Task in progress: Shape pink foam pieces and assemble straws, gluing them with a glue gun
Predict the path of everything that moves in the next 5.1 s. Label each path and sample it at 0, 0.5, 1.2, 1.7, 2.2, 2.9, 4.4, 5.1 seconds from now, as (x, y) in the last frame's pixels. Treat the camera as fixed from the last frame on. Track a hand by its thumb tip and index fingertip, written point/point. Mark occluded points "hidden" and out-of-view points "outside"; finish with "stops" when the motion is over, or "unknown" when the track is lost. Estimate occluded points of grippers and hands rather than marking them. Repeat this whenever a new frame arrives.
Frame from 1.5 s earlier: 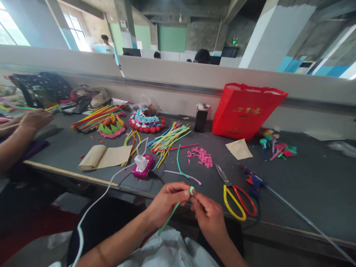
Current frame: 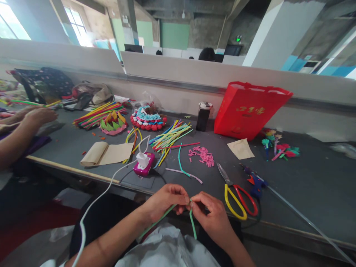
light green pipe cleaner: (177, 205) (185, 211) (191, 214) (194, 230) (188, 226) (191, 226) (190, 198) (190, 198)
left hand: (190, 200)/(188, 202) (190, 209)/(187, 220) (195, 208)/(187, 222) (195, 210)/(185, 224) (187, 211)/(181, 221) (188, 211)/(181, 221) (187, 196)/(190, 199) (189, 197)/(190, 205)
right hand: (193, 204)/(191, 210) (192, 211)/(189, 217) (194, 215)/(189, 216) (195, 218)/(192, 224) (193, 215)/(193, 223) (188, 214)/(192, 221) (193, 205)/(191, 210) (193, 197)/(191, 205)

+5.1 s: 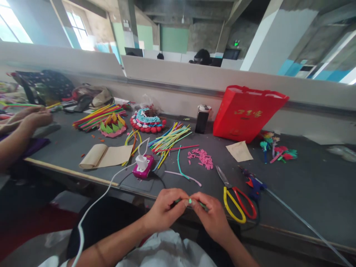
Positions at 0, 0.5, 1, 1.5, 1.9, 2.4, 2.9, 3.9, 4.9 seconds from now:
left hand: (188, 200)/(189, 208) (187, 207)/(188, 213) (186, 199)/(187, 206) (187, 200)/(187, 206) (186, 198)/(188, 202) (183, 198)/(186, 203) (188, 200)/(189, 203) (181, 199)/(183, 205) (181, 198)/(185, 202)
right hand: (192, 200)/(190, 208) (196, 200)/(195, 207) (192, 204)/(193, 215) (192, 196)/(193, 206) (192, 194)/(193, 204) (192, 203)/(190, 209) (193, 192)/(196, 197) (189, 204)/(188, 209) (185, 204)/(187, 212)

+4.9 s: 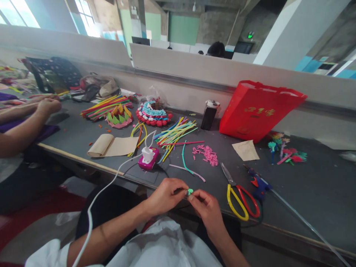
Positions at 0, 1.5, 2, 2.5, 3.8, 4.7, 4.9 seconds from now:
light green pipe cleaner: (190, 191) (189, 190) (188, 196) (168, 208) (191, 188) (186, 194) (190, 194)
left hand: (186, 191)/(189, 195) (186, 190)/(189, 194) (188, 194)/(191, 198) (187, 201)/(184, 198) (188, 189)/(188, 188) (189, 199)/(189, 200) (187, 197)/(191, 196)
right hand: (189, 197)/(191, 205) (188, 197)/(187, 203) (192, 190)/(196, 202) (192, 197)/(191, 204) (195, 191)/(194, 198) stops

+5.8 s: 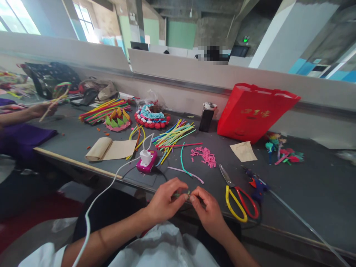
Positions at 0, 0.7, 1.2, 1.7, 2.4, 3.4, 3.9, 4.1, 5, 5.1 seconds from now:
light green pipe cleaner: (179, 195) (162, 215) (188, 198) (172, 201) (189, 196) (185, 193) (198, 174) (200, 171) stops
left hand: (188, 196)/(189, 195) (192, 201)/(186, 207) (189, 201)/(189, 205) (189, 196)/(186, 202) (185, 199)/(189, 198) (191, 197)/(190, 199) (197, 175)/(198, 179) (200, 173)/(199, 176) stops
right hand: (193, 196)/(193, 204) (193, 201)/(192, 208) (195, 197)/(196, 206) (195, 200)/(193, 206) (194, 197)/(195, 205) (197, 192)/(198, 202) (202, 172)/(203, 182) stops

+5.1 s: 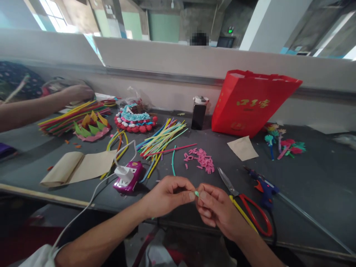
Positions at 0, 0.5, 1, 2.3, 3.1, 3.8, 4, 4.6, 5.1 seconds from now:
light green pipe cleaner: (196, 194) (177, 196) (166, 208) (177, 196) (177, 196) (168, 210) stops
right hand: (199, 192)/(203, 205) (196, 195)/(201, 206) (197, 200)/(201, 209) (195, 195)/(198, 202) (196, 194)/(200, 202) (195, 199)/(197, 207) stops

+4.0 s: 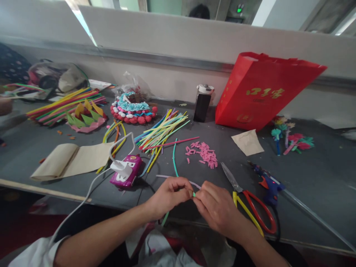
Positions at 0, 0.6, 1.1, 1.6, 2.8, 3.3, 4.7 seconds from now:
light green pipe cleaner: (170, 209) (169, 207) (169, 207) (170, 207) (175, 203) (192, 197) (191, 187)
lilac pipe cleaner: (180, 178) (180, 178) (180, 178) (180, 178) (180, 178) (180, 178) (188, 189)
left hand: (196, 193)/(192, 199) (197, 196)/(193, 200) (196, 196)/(193, 200) (196, 196)/(192, 199) (197, 188)/(194, 194) (201, 196)/(201, 205) (174, 175)/(181, 172)
right hand: (197, 198)/(199, 206) (200, 199)/(202, 206) (199, 199)/(202, 206) (198, 198)/(201, 205) (206, 190)/(203, 189) (207, 180)/(206, 184) (205, 197)/(205, 200)

